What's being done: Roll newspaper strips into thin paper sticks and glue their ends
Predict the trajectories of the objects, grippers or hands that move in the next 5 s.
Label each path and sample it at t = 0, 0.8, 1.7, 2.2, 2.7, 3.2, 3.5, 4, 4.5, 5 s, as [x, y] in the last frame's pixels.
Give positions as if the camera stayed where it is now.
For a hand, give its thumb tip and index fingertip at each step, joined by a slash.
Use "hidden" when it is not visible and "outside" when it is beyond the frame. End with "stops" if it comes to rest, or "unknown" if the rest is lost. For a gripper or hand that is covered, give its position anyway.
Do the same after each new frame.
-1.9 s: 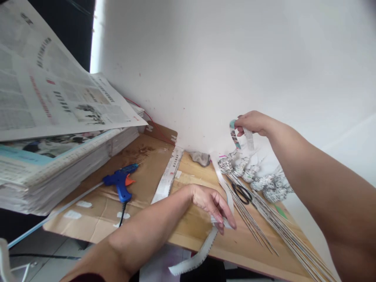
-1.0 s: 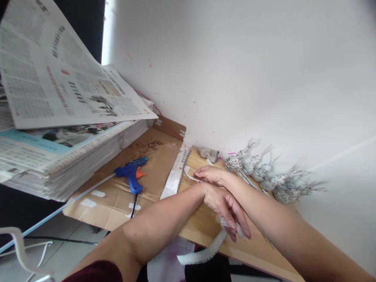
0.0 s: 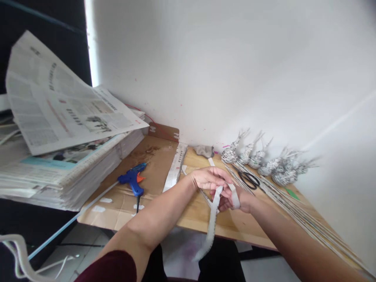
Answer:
newspaper strip: [187, 174] hidden [192, 197] [187, 199] [181, 184] [190, 188] [201, 190] stops
newspaper strip: [213, 218] outside outside outside outside outside outside [191, 281] [193, 265] outside
newspaper strip: [213, 218] outside hidden outside outside outside outside outside outside outside
left hand: [222, 185]/[231, 183] outside unknown

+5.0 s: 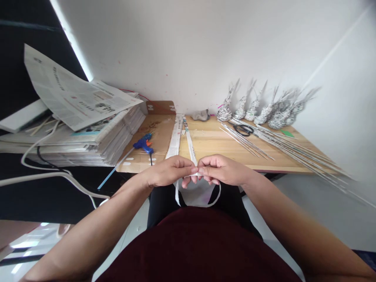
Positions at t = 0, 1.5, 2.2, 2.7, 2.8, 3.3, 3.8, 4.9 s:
newspaper strip: [177, 192] [185, 144] [187, 149] stops
newspaper strip: [217, 196] [221, 154] [209, 154] [207, 153] [207, 153] [206, 151] [211, 159] [205, 151]
left hand: [199, 170]/[198, 182] [186, 107]/[184, 104] [208, 115]/[212, 121] [203, 118]/[204, 120] [203, 117]/[205, 119] [203, 115]/[204, 118] [202, 116]/[203, 116] [207, 120]/[208, 121]
right hand: [198, 171]/[200, 179] [217, 135]/[216, 138] [211, 110]/[210, 112] [202, 118]/[199, 118] [201, 117]/[199, 118] [201, 112]/[202, 116] [209, 113]/[206, 117] [207, 115]/[207, 120]

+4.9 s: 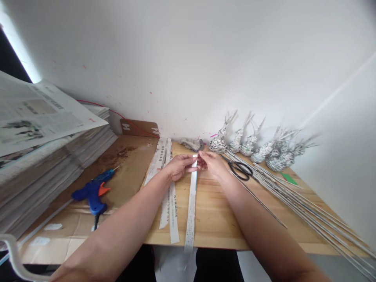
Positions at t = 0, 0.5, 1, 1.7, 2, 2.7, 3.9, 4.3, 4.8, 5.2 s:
newspaper strip: [192, 208] [188, 212] [187, 213] [184, 211] [185, 211] [190, 210] [192, 228] [192, 221] [188, 213] [185, 212]

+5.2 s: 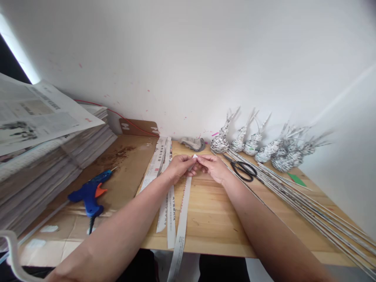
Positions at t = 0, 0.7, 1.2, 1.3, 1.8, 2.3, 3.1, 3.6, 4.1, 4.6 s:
right hand: [198, 158]/[194, 159] [198, 157]/[195, 157] [198, 156]/[198, 160] [200, 153]/[199, 158] [198, 157]/[195, 158] [198, 158]/[195, 158] [199, 157]/[197, 159] [198, 157]/[198, 160] [203, 152]/[200, 158] [192, 146]/[192, 146]

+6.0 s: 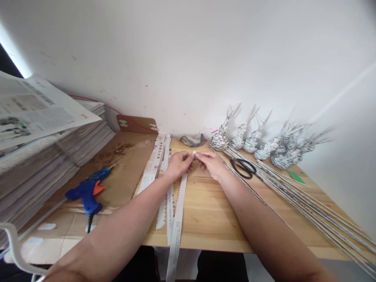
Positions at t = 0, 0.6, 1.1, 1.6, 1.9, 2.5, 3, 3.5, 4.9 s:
newspaper strip: [178, 214] [178, 213] [177, 213] [178, 213] [178, 213] [170, 215] [167, 216] [167, 216] [161, 214]
right hand: [196, 154]/[193, 156] [196, 154]/[195, 156] [196, 154]/[197, 158] [197, 155]/[195, 155] [197, 155]/[195, 156] [198, 151]/[200, 158] [197, 155]/[195, 156] stops

